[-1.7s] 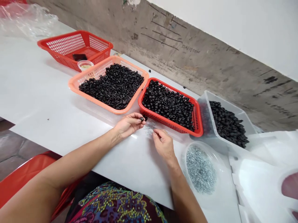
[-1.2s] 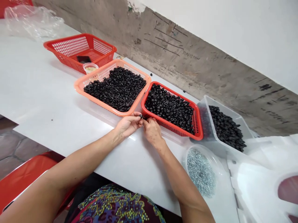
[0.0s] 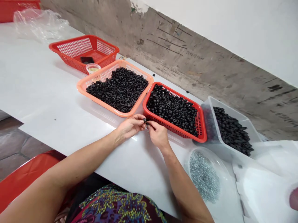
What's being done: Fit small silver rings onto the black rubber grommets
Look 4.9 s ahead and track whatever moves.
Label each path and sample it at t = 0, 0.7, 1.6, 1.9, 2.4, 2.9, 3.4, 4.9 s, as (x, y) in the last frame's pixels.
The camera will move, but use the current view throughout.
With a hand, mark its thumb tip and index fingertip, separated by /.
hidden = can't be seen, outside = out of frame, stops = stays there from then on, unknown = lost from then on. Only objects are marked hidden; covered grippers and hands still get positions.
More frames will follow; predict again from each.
black rubber grommet: (144, 120) (153, 137) (154, 139) (154, 141) (152, 142) (155, 144) (156, 143) hidden
small black insert: (147, 123) (159, 139) (156, 141) (156, 142) (153, 144) (157, 146) (158, 143) hidden
left hand: (145, 123)/(145, 119) (155, 140)/(154, 135) (154, 143)/(156, 139) (152, 143)/(156, 141) (150, 145)/(153, 144) (153, 145)/(157, 147) (156, 147)/(161, 139) (143, 127)/(146, 122)
right hand: (148, 126)/(144, 123) (159, 140)/(159, 137) (158, 143)/(155, 142) (159, 144)/(155, 144) (154, 145)/(154, 146) (157, 146)/(157, 144) (158, 145)/(154, 139) (187, 131)/(184, 126)

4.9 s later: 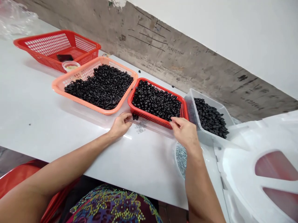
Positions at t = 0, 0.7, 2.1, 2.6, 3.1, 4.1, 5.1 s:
black rubber grommet: hidden hidden (139, 127) (139, 130) (139, 131) (130, 116) (133, 117)
left hand: (130, 123)/(133, 117) (137, 123)/(139, 119) (139, 130)/(140, 125) (140, 133)/(142, 130) (140, 133)/(142, 132) (132, 117)/(130, 115) (133, 119)/(132, 116)
right hand: (171, 121)/(168, 118) (154, 118)/(153, 117) (146, 129)/(144, 128) (145, 130)/(143, 128) (145, 132)/(138, 130) (146, 126)/(145, 124) (139, 119)/(137, 120)

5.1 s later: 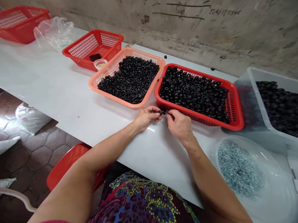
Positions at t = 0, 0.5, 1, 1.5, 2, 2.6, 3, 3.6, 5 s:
black rubber grommet: (161, 113) (170, 127) (170, 129) (170, 132) (168, 131) (172, 134) (176, 133) (288, 122) hidden
small black insert: (167, 112) (175, 129) (173, 130) (172, 133) (170, 133) hidden hidden hidden hidden
left hand: (162, 114)/(160, 111) (169, 129)/(170, 125) (171, 131)/(172, 128) (168, 132)/(172, 133) (167, 132)/(170, 133) (170, 133)/(175, 134) (167, 124)/(167, 122) (155, 114)/(158, 111) (158, 118)/(163, 111)
right hand: (168, 115)/(165, 115) (176, 130)/(175, 126) (176, 131)/(173, 128) (176, 133)/(173, 134) (172, 134)/(171, 135) (175, 135)/(167, 127) (175, 133)/(171, 130) (246, 120)/(243, 105) (185, 128)/(182, 120)

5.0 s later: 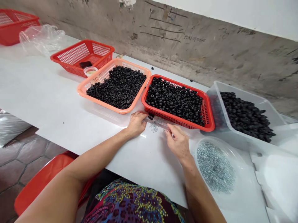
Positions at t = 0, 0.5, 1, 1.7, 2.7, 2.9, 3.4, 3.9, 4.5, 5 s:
black rubber grommet: hidden hidden (158, 127) (151, 123) (154, 128) (146, 118) (144, 115) (149, 122) (155, 131) (155, 132)
small black insert: hidden hidden hidden hidden hidden hidden (151, 116) (157, 126) (160, 133) (158, 133)
left hand: (145, 122)/(149, 115) (144, 120)/(147, 114) (155, 128)/(157, 121) (152, 125)/(152, 121) (154, 129)/(155, 126) (147, 121)/(147, 117) (144, 118)/(144, 114) (150, 124)/(150, 120) (155, 134)/(157, 129) (153, 134)/(158, 133)
right hand: (168, 130)/(166, 123) (176, 103)/(172, 99) (160, 129)/(157, 124) (165, 130)/(162, 127) (158, 132)/(155, 126) (162, 128)/(158, 123) (153, 118)/(152, 119) (158, 127)/(157, 127) (162, 134)/(160, 130) (160, 135)/(157, 133)

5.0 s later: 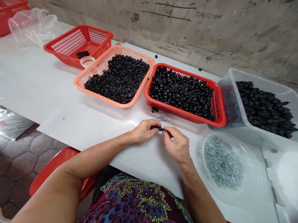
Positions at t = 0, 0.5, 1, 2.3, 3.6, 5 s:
left hand: (157, 130)/(163, 130) (158, 134)/(163, 134) (155, 132)/(161, 132) (163, 137)/(169, 123) (150, 120)/(155, 111) (155, 117)/(154, 113)
right hand: (165, 131)/(162, 129) (164, 134)/(162, 134) (162, 133)/(159, 133) (161, 133)/(157, 130) (192, 106)/(188, 102) (160, 128)/(156, 128)

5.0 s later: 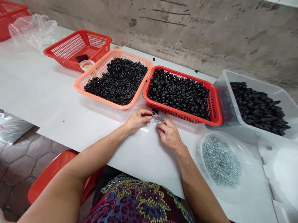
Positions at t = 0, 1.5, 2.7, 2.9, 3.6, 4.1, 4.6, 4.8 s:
black rubber grommet: (152, 115) (156, 120) (151, 116) (155, 125) (158, 127) (158, 129) (159, 129) (159, 132)
small black insert: hidden hidden (157, 115) (159, 126) (164, 128) (161, 129) (160, 131) (160, 133)
left hand: (154, 117)/(153, 114) (160, 124)/(158, 121) (151, 118)/(151, 114) (156, 126)/(156, 122) (158, 129)/(159, 125) (157, 131)/(160, 129) (156, 131)/(160, 131) (156, 133)/(159, 133)
right hand: (159, 128)/(155, 129) (160, 125)/(155, 120) (157, 117)/(155, 117) (160, 127)/(159, 125) (166, 128)/(163, 125) (163, 131)/(158, 128) (163, 132)/(160, 132) (162, 133)/(160, 134)

